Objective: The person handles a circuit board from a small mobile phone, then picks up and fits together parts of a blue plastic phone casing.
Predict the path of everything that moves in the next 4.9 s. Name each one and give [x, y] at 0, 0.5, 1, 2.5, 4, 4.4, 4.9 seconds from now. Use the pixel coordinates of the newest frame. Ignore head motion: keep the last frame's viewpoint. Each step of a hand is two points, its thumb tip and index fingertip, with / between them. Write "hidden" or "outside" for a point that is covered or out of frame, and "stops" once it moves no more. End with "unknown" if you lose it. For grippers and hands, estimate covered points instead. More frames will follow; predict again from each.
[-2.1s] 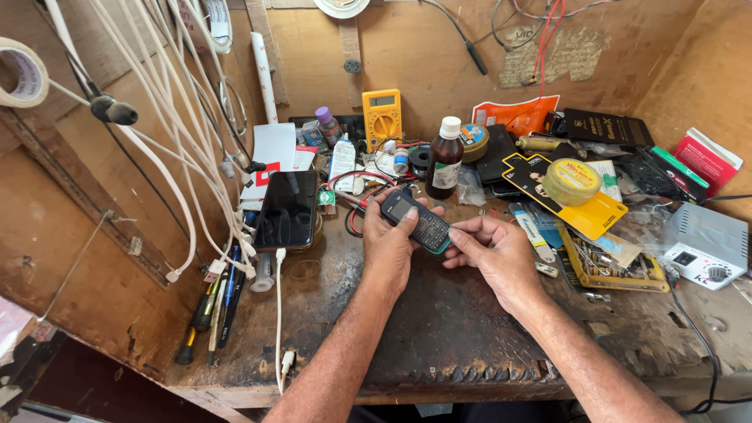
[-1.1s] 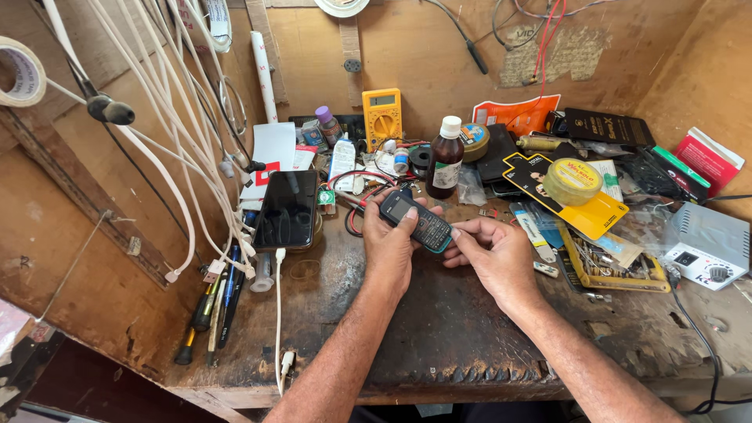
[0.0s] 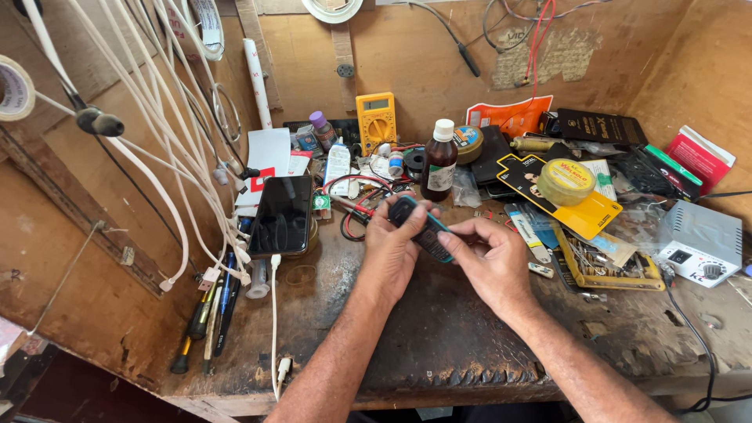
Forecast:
black and blue keypad phone casing: [421, 228] [415, 227] [416, 229] [446, 241] [457, 230] [451, 226] [445, 238]
left hand: [421, 210]/[409, 195] [406, 205]/[397, 195] [409, 204]/[400, 194] [431, 213]/[438, 215] [451, 230]/[437, 185] [437, 217]/[438, 206] [429, 235]/[450, 225]
right hand: [443, 238]/[447, 235] [441, 243]/[445, 234] [443, 242]/[443, 232] [443, 234]/[450, 224] [452, 236]/[460, 226] [457, 233]/[463, 218] [470, 227]/[481, 200]

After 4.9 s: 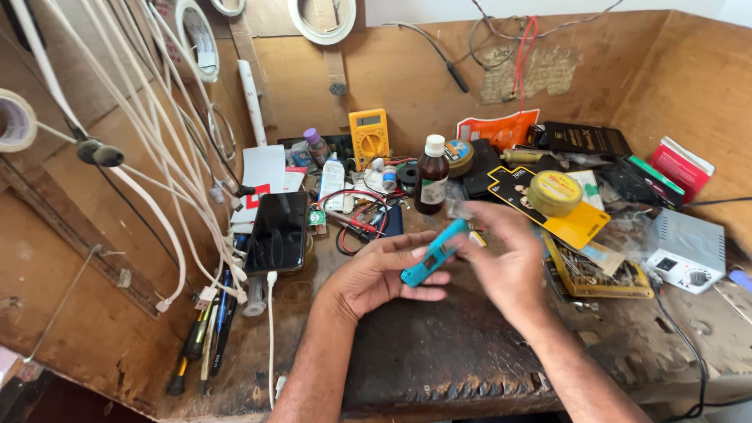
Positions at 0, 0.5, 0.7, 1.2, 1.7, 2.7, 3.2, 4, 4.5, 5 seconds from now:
black and blue keypad phone casing: [435, 253] [425, 244] [426, 250] [409, 242] [411, 241] [423, 245] [417, 244] [416, 248] [417, 248] [410, 242]
left hand: [419, 250]/[440, 239] [434, 249]/[427, 238] [438, 256]/[423, 233] [412, 233]/[389, 213] [407, 227]/[396, 208] [434, 273]/[405, 210] [433, 267]/[410, 211] [430, 266]/[414, 215] [430, 267]/[406, 213] [412, 244]/[395, 211]
right hand: [459, 241]/[468, 214] [460, 263]/[465, 249] [465, 259]/[466, 245] [443, 263]/[436, 253] [437, 265]/[433, 251] [437, 246]/[436, 242] [427, 237]/[427, 239] [424, 237]/[415, 223] [415, 223]/[414, 223] [441, 256]/[435, 239]

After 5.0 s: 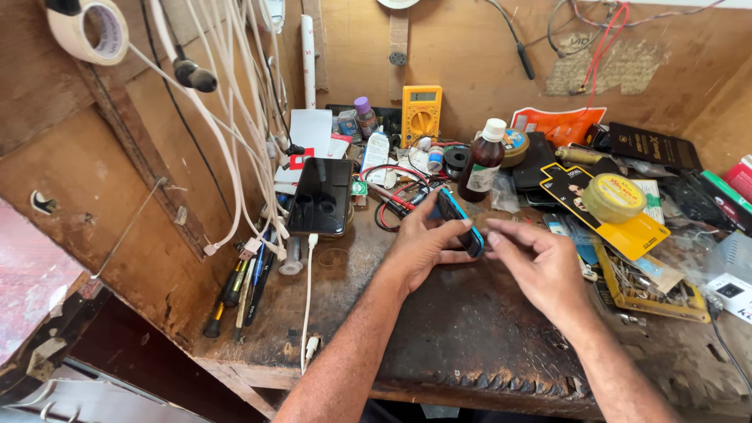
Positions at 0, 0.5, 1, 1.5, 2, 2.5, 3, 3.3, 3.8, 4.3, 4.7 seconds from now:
black and blue keypad phone casing: [459, 222] [459, 224] [463, 223] [462, 221] [462, 220] [458, 217] [474, 231] [484, 243] [484, 230] [476, 226] [481, 234]
left hand: [464, 224]/[446, 189] [467, 227]/[450, 189] [465, 227]/[447, 188] [464, 225]/[444, 187] [463, 224]/[446, 184] [464, 223]/[434, 183] [476, 225]/[472, 215] [478, 236]/[482, 231] [473, 222]/[475, 216] [478, 230]/[474, 219] [465, 228]/[467, 220]
right hand: [494, 240]/[489, 222] [485, 248]/[493, 211] [491, 245]/[501, 205] [492, 241]/[493, 216] [492, 244]/[486, 230] [480, 253]/[481, 232] [493, 241]/[497, 233] [487, 245]/[493, 241] [494, 243]/[500, 231] [495, 231]/[500, 223] [494, 239]/[504, 233]

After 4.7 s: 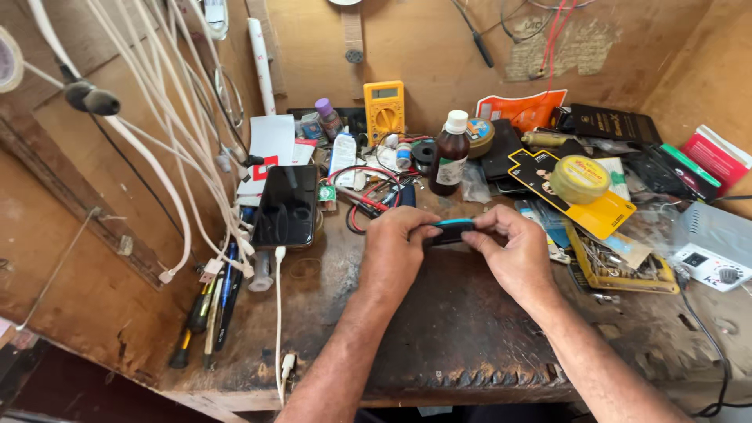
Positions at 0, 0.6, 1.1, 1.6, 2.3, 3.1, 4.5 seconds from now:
black and blue keypad phone casing: [450, 230] [451, 240] [454, 242] [450, 244] [466, 237] [441, 229] [435, 227]
left hand: [432, 227]/[434, 218] [434, 241]/[435, 234] [433, 246]/[435, 241] [444, 240]/[444, 236] [459, 221]/[453, 217] [437, 239]/[437, 217] [426, 220]/[427, 209]
right hand: [465, 234]/[473, 227] [453, 241]/[457, 234] [466, 245]/[472, 236] [461, 244]/[466, 237] [475, 221]/[470, 220] [457, 233]/[461, 218] [453, 238]/[461, 225]

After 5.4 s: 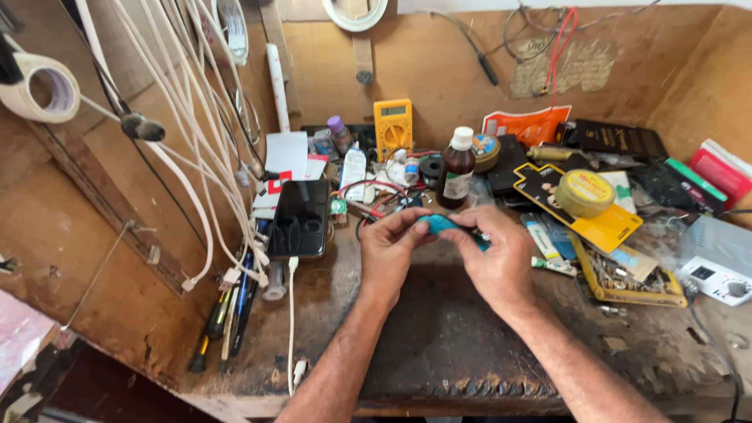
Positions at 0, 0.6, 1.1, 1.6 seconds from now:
black and blue keypad phone casing: [450, 228] [443, 235] [445, 238] [440, 241]
right hand: [444, 229]/[457, 218] [435, 240]/[447, 230] [450, 239]/[457, 227] [450, 243]/[456, 231]

